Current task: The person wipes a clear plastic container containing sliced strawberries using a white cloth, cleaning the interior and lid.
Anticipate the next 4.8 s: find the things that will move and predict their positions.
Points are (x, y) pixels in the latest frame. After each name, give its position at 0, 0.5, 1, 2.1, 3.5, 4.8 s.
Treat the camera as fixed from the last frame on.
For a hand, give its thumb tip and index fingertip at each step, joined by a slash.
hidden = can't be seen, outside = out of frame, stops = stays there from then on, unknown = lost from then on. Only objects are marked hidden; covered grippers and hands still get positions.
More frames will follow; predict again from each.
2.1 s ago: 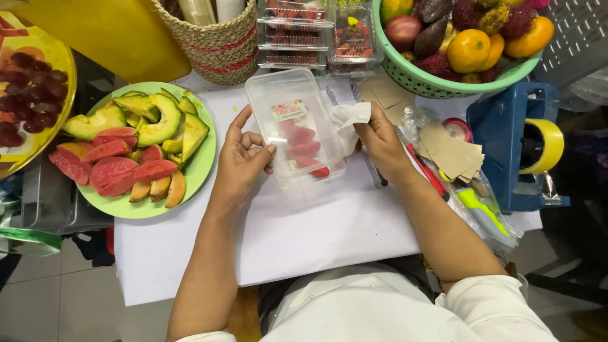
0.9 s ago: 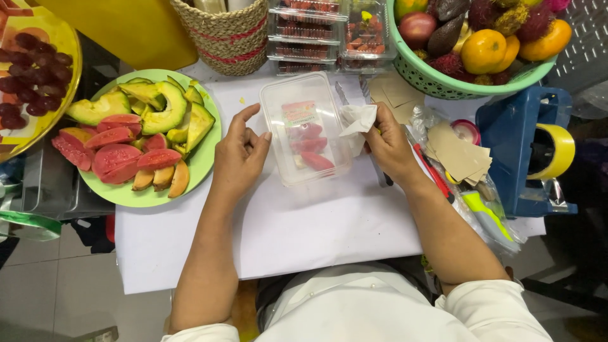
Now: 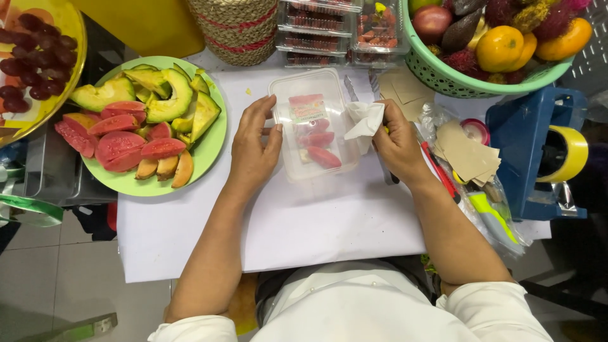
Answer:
white wiping tissue: (364, 122) (361, 129) (361, 130) (463, 114) (459, 116) (459, 116)
left hand: (276, 125)/(274, 98) (290, 127)/(278, 92) (291, 128)/(279, 94) (291, 126)/(275, 91) (293, 125)/(276, 89) (333, 93)/(316, 65)
right hand: (374, 118)/(366, 116) (375, 124)/(364, 120) (374, 123)/(364, 119) (489, 107)/(498, 109) (353, 137)/(353, 115) (353, 140)/(350, 107)

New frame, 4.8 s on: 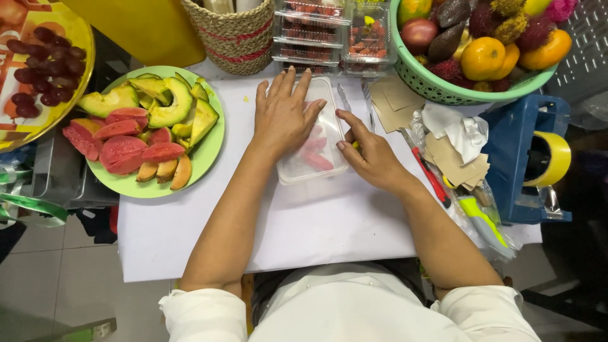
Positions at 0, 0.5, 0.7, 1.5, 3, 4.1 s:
metal tongs: (359, 110) (359, 110) (359, 110) (368, 145) (380, 129) (380, 129)
left hand: (323, 100)/(308, 74) (322, 100)/(307, 74) (316, 96)/(304, 73) (325, 126)/(307, 96) (265, 111)/(263, 84) (263, 112)/(263, 84)
right hand: (343, 144)/(341, 113) (343, 144)/(341, 112) (344, 144)/(341, 113) (360, 126)/(367, 105) (341, 142)/(338, 120) (344, 145)/(339, 110)

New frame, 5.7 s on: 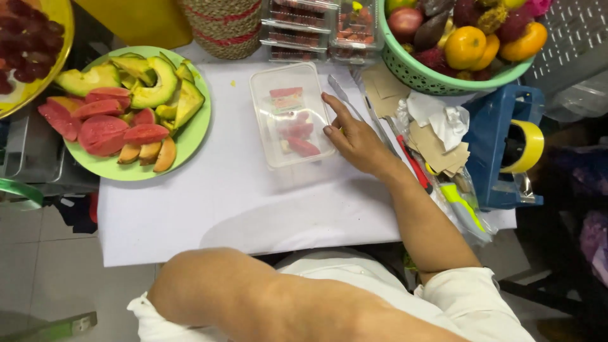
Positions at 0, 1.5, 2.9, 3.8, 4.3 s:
left hand: outside (259, 95)/(255, 74) stops

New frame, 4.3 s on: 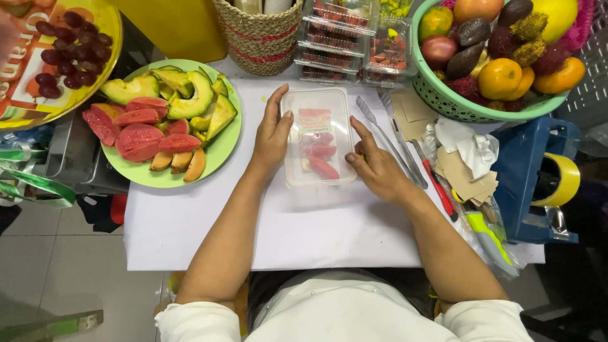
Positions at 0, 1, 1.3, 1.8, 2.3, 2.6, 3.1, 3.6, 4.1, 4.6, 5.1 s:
right hand: (351, 156)/(354, 121) (358, 145)/(350, 122) (366, 137)/(359, 121) (379, 137)/(400, 112) (376, 138)/(396, 111) (372, 128)/(396, 112) (382, 127)/(402, 109) (368, 136)/(363, 117) (362, 142)/(362, 115) (354, 151)/(356, 120) (351, 152)/(359, 115)

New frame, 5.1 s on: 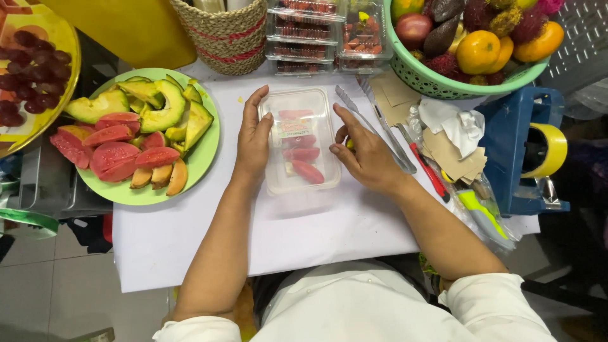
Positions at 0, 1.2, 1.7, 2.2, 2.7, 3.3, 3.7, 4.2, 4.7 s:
small yellow flower: (350, 143) (577, 214) (580, 211) (588, 213) (585, 226) (573, 230) (576, 232) (590, 227) (579, 230)
strip of clear tape: hidden (541, 186) (545, 185) (550, 188) (551, 198) stops
right hand: (334, 146)/(338, 107) (553, 195)/(551, 199) (551, 194)/(549, 199) (566, 196)/(564, 192) (561, 210)/(561, 199) (550, 209)/(576, 210) (553, 209)/(574, 212) (565, 206)/(575, 207) (552, 210)/(552, 204)

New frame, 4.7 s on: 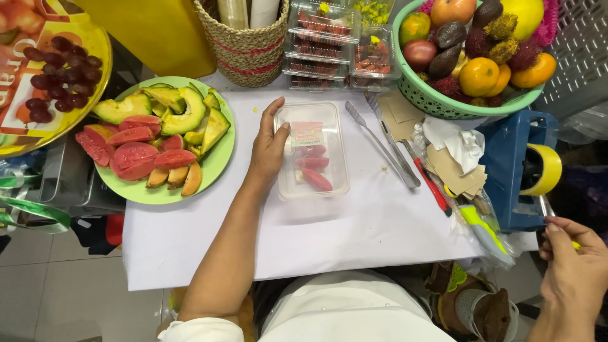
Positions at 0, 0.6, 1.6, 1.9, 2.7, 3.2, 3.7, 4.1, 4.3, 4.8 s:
small yellow flower: (576, 245) (586, 244) (546, 248) (536, 249) (559, 251) (558, 248) (557, 247) (553, 248) (567, 255) (515, 195)
strip of clear tape: (549, 215) (555, 216) (547, 224) (547, 224) (547, 225) (546, 225) (546, 225) (541, 227) (554, 235) (492, 178)
right hand: (550, 225)/(550, 220) (560, 221)/(556, 216) (540, 229)/(552, 233) (542, 226)/(551, 231) (542, 225)/(550, 233) (543, 225)/(551, 233) (542, 224)/(553, 234) (538, 227)/(550, 234) (558, 235)/(563, 240) (495, 176)/(498, 179)

